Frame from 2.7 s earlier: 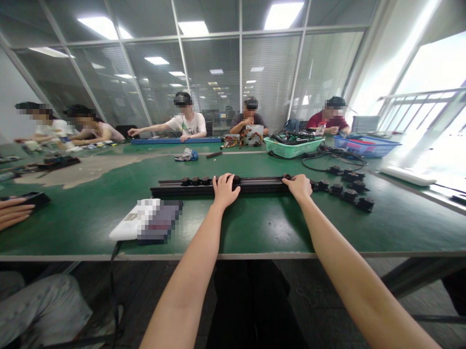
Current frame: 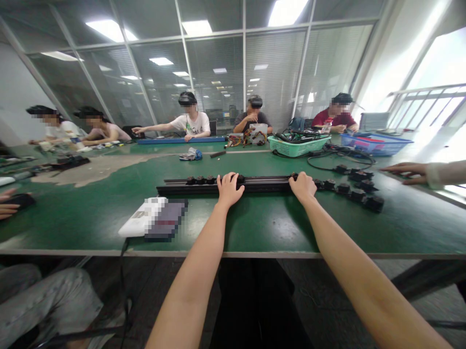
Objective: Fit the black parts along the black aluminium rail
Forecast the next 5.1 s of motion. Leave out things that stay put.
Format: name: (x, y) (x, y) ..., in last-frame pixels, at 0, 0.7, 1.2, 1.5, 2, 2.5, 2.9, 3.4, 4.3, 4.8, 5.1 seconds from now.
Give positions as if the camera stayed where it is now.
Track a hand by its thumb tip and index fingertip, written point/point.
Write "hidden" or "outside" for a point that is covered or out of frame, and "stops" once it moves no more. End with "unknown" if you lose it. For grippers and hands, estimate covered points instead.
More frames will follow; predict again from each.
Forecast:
black plastic slider part: (296, 177) (297, 178) (299, 178) (301, 177) (305, 177) (310, 177) (315, 178) (313, 180) (307, 178) stops
right hand: (292, 178)/(298, 179) (294, 178)/(299, 179) (295, 178)/(300, 180) (297, 178)/(302, 180) (300, 178)/(305, 180) (306, 178)/(310, 180) (312, 178)/(317, 179) (313, 183)/(317, 179) (238, 179)/(242, 178) stops

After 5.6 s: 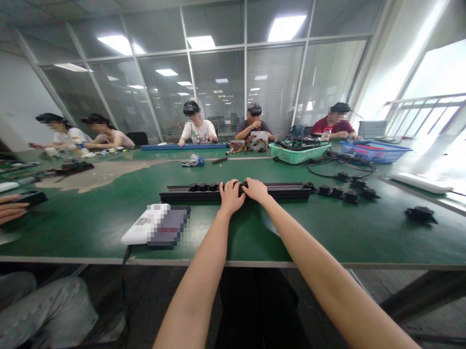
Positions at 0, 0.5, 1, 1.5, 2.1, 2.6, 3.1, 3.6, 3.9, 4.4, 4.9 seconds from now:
black plastic slider part: (245, 185) (248, 185) (249, 186) (250, 185) (251, 185) (251, 185) stops
right hand: (243, 187)/(245, 185) (246, 185)/(252, 185) (247, 185)/(251, 187) (248, 184)/(252, 187) (248, 185)/(253, 186) stops

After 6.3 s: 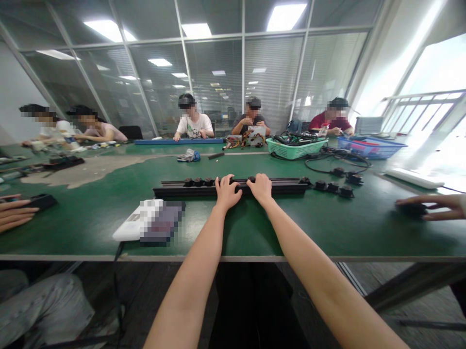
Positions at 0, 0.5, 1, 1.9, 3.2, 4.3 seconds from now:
black plastic slider part: (253, 180) (253, 180) (252, 180) (255, 180) (258, 181) (262, 181)
right hand: (250, 179)/(254, 181) (250, 179)/(254, 181) (249, 180)/(253, 182) (251, 182)/(260, 179) (255, 180)/(259, 182) (258, 180)/(265, 180)

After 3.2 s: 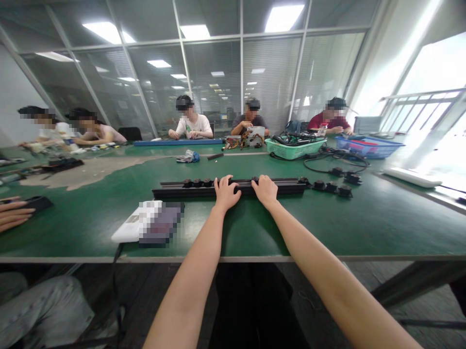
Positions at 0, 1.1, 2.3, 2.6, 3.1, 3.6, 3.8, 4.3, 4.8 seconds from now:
black plastic slider part: (257, 181) (261, 181) (265, 181) (266, 181) (268, 181) (268, 180) stops
right hand: (254, 181)/(258, 182) (257, 181)/(264, 181) (262, 181)/(268, 181) (263, 181)/(269, 180) (265, 181)/(272, 180) (264, 182)/(273, 177) (265, 182)/(273, 178) stops

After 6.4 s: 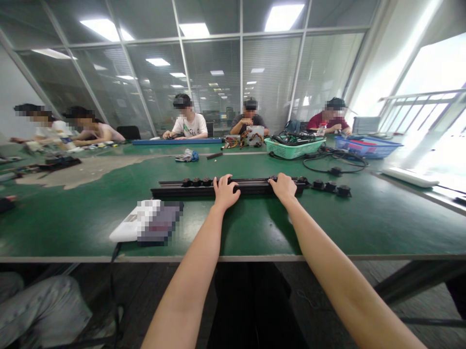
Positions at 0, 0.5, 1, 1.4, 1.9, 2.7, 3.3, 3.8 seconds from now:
right hand: (270, 180)/(276, 181) (272, 180)/(278, 181) (273, 179)/(278, 181) (275, 179)/(280, 181) (274, 180)/(282, 179) (277, 180)/(285, 179) (281, 180)/(287, 179) (277, 182)/(288, 177)

